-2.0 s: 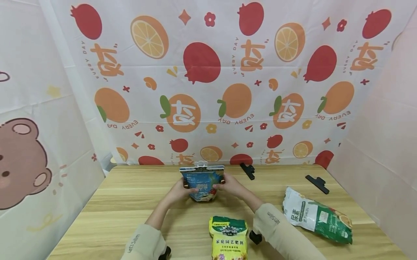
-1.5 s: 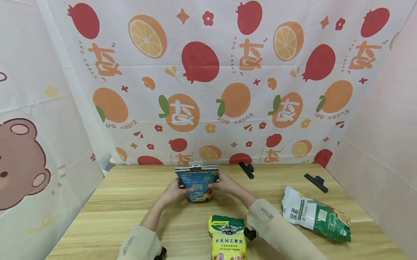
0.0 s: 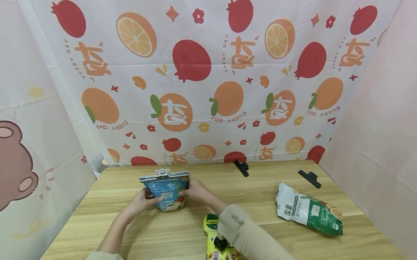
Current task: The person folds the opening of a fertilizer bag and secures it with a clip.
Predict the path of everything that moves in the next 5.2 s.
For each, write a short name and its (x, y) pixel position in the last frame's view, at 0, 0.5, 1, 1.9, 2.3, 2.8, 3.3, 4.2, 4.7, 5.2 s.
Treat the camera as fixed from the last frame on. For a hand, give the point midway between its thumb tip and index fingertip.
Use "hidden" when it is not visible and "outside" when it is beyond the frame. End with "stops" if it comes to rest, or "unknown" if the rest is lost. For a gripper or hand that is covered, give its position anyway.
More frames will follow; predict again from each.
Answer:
blue fertilizer bag with piano-pattern clip: (167, 192) (162, 196) (158, 198) (157, 201) (156, 201) (155, 199) (154, 195) (155, 193) (154, 192) (153, 196)
left hand: (148, 194) (143, 197) (140, 199) (138, 201) (136, 202) (133, 202) (130, 199) (132, 198) (128, 199) (127, 202)
right hand: (168, 188) (163, 190) (160, 193) (159, 195) (158, 197) (156, 195) (157, 194) (157, 196) (151, 202) (149, 206)

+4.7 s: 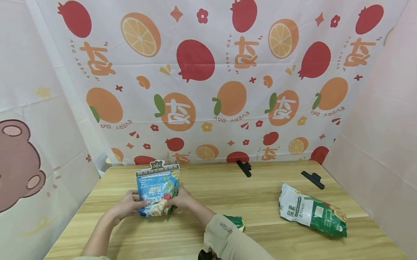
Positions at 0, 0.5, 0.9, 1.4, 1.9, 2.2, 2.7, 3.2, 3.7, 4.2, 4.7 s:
blue fertilizer bag with piano-pattern clip: (157, 191) (156, 195) (154, 201) (150, 204) (148, 205) (148, 205) (150, 205) (152, 204) (147, 205) stops
yellow and green fertilizer bag: (237, 223) (237, 223) (237, 223) (237, 223) (237, 223) (237, 223) (237, 223) (237, 223) (237, 223) (237, 223) (226, 238)
left hand: (132, 198) (130, 201) (128, 206) (124, 209) (121, 208) (121, 207) unknown
right hand: (154, 201) (152, 205) (150, 204) (145, 206) (142, 206) (142, 206) (151, 208) (169, 199) (197, 202) (226, 213) (231, 230)

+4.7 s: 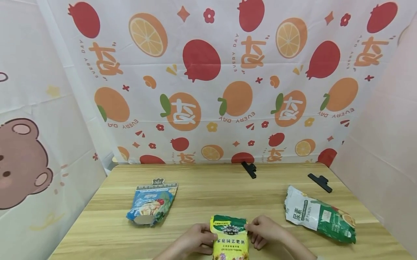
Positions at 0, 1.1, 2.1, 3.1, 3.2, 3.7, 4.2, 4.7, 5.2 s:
yellow and green fertilizer bag: (230, 241) (230, 240) (229, 235) (228, 228) (228, 227) (226, 221) (225, 215) (224, 210) (222, 207)
left hand: (207, 237) (206, 243) (206, 235) (206, 224) (205, 223) (204, 218) (203, 212) (201, 207) (201, 204)
right hand: (236, 232) (231, 238) (231, 231) (229, 219) (228, 218) (227, 214) (225, 208) (223, 204) (223, 200)

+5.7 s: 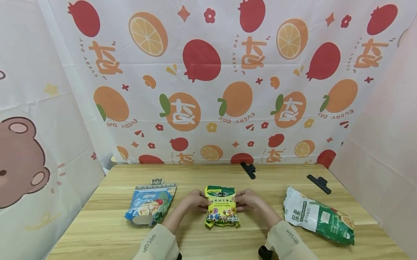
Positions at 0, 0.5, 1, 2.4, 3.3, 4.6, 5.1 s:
yellow and green fertilizer bag: (222, 207) (221, 205) (221, 205) (222, 198) (222, 197) (223, 203) (223, 203)
left hand: (200, 204) (199, 201) (199, 201) (199, 193) (199, 193) (202, 193) (200, 196)

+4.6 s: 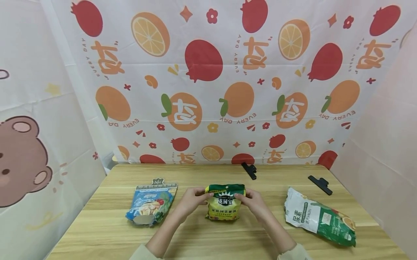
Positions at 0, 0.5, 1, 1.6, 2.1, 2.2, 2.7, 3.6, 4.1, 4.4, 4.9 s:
left hand: (203, 193) (202, 197) (202, 195) (202, 193) (200, 196) (201, 195) (212, 200) stops
right hand: (223, 195) (223, 193) (228, 187) (217, 197) (216, 199) (216, 199) stops

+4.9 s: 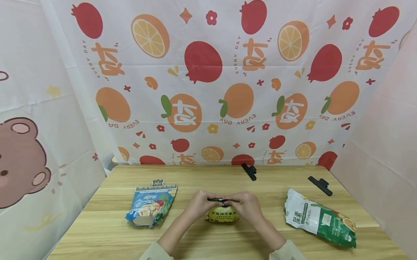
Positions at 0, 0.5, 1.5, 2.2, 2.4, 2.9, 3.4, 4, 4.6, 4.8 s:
right hand: (213, 201) (218, 202) (217, 202) (215, 203) (217, 202) (222, 201) (229, 180) (235, 162) (241, 173) (241, 176)

